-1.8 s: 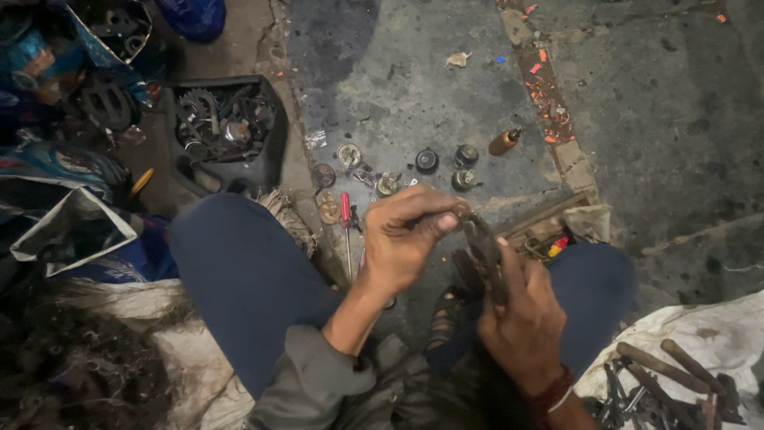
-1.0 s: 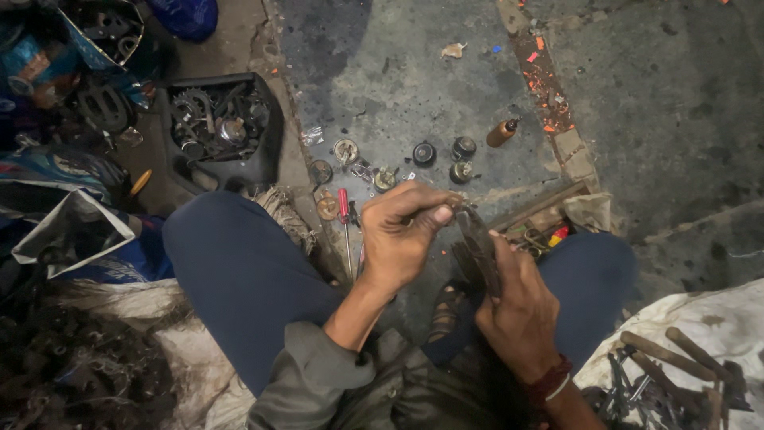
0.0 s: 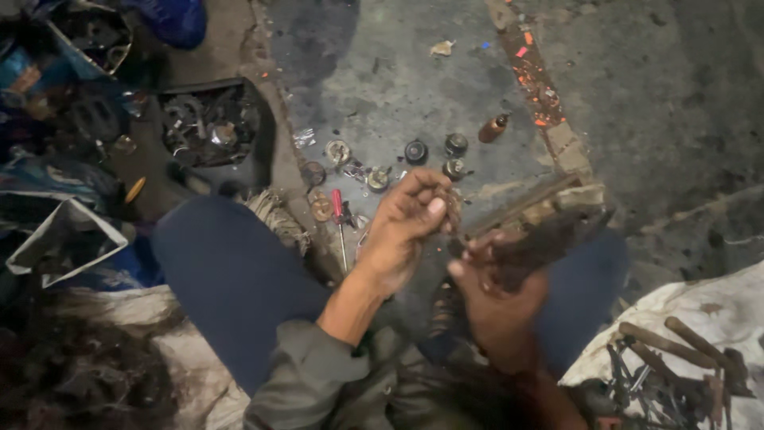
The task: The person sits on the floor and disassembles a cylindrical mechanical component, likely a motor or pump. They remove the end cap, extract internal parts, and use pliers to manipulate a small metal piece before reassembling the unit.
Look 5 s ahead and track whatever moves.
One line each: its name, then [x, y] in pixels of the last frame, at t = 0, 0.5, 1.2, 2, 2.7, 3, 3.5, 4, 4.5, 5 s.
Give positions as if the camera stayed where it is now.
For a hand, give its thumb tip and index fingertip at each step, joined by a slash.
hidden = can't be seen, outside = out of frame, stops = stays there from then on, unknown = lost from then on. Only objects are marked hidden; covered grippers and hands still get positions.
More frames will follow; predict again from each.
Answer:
pliers with pinkish handles: [547, 242] [571, 194] [553, 183] [529, 194] [496, 272] [479, 263] [480, 264] [474, 264] [474, 263] [471, 255]
small rusty metal piece: [452, 208] [479, 213] [468, 220] [460, 231] [436, 212] [438, 209] [444, 210] [441, 213] [440, 211] [419, 197]
left hand: [444, 206]/[449, 187] [462, 224]/[463, 206] [457, 239]/[467, 209] [446, 217]/[451, 207] [424, 210]/[426, 197] [432, 215]/[433, 200] [440, 221]/[439, 205] [440, 224]/[435, 213] [437, 218]/[432, 206] [409, 194]/[418, 177]
right hand: [458, 266]/[489, 234] [489, 219]/[514, 204] [483, 220]/[500, 197] [479, 227]/[485, 197] [480, 294]/[496, 239] [495, 292]/[502, 234] [498, 284]/[508, 235] [499, 294]/[499, 239] [493, 288]/[498, 233] [452, 274]/[454, 248]

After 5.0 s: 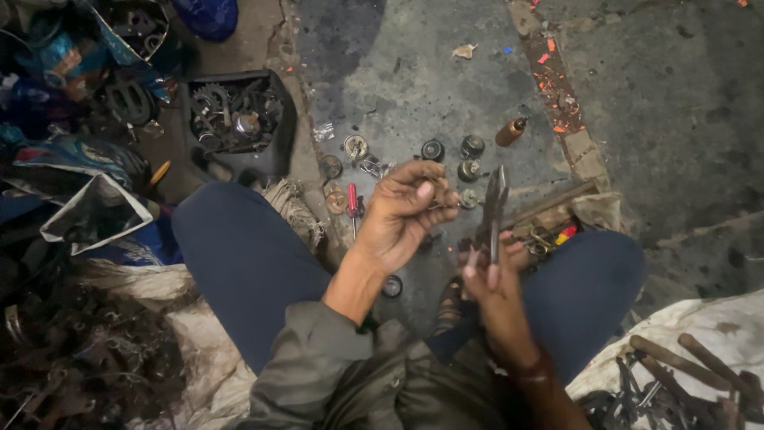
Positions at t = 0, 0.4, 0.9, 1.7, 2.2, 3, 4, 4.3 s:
pliers with pinkish handles: [493, 217] [398, 204] [356, 190] stops
small rusty metal piece: [437, 191] [366, 163] [321, 166] [336, 174] [347, 175] [320, 171] [378, 200] [395, 203]
round metal housing with white gear: hidden hidden hidden hidden hidden [364, 232] [403, 201] [413, 199]
left hand: [428, 188]/[437, 172] [356, 164]/[361, 146] [313, 168]/[315, 148] [323, 176]/[332, 155] [332, 178]/[339, 160] [307, 172]/[312, 155] [379, 194]/[383, 181] [391, 196]/[397, 186]
right hand: [466, 271]/[469, 246] [409, 215]/[414, 224] [384, 209]/[386, 192] [382, 303]/[365, 276] [368, 289]/[371, 272] [362, 238]/[366, 228] [413, 220]/[418, 204] [416, 223]/[428, 200]

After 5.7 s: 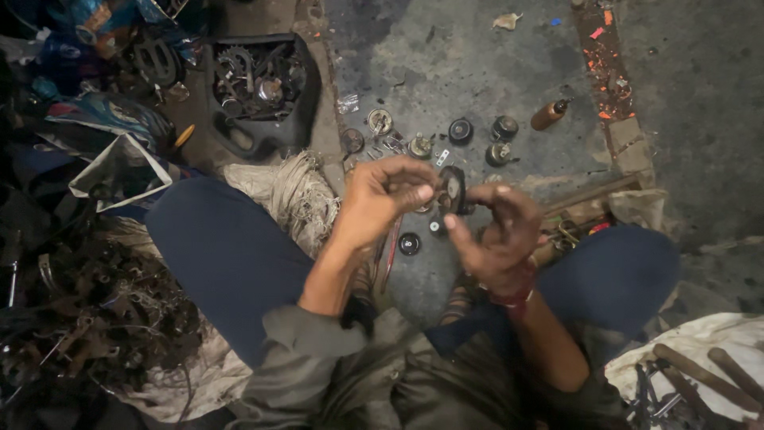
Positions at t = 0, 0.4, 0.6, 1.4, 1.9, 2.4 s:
small rusty metal piece: [438, 191] [443, 190] [449, 190] [445, 187] [466, 207] [451, 176]
round metal housing with white gear: [452, 191] [457, 186] [461, 184] [456, 184] [462, 210] [446, 180]
left hand: [431, 191]/[436, 172] [435, 183]/[434, 159] [436, 190]/[439, 159] [439, 190]/[439, 163] [465, 248]/[467, 149] [456, 206]/[436, 141]
right hand: [448, 222]/[503, 186] [451, 216]/[500, 187] [456, 214]/[510, 183] [467, 204]/[508, 160] [487, 184]/[468, 153] [474, 192]/[475, 163]

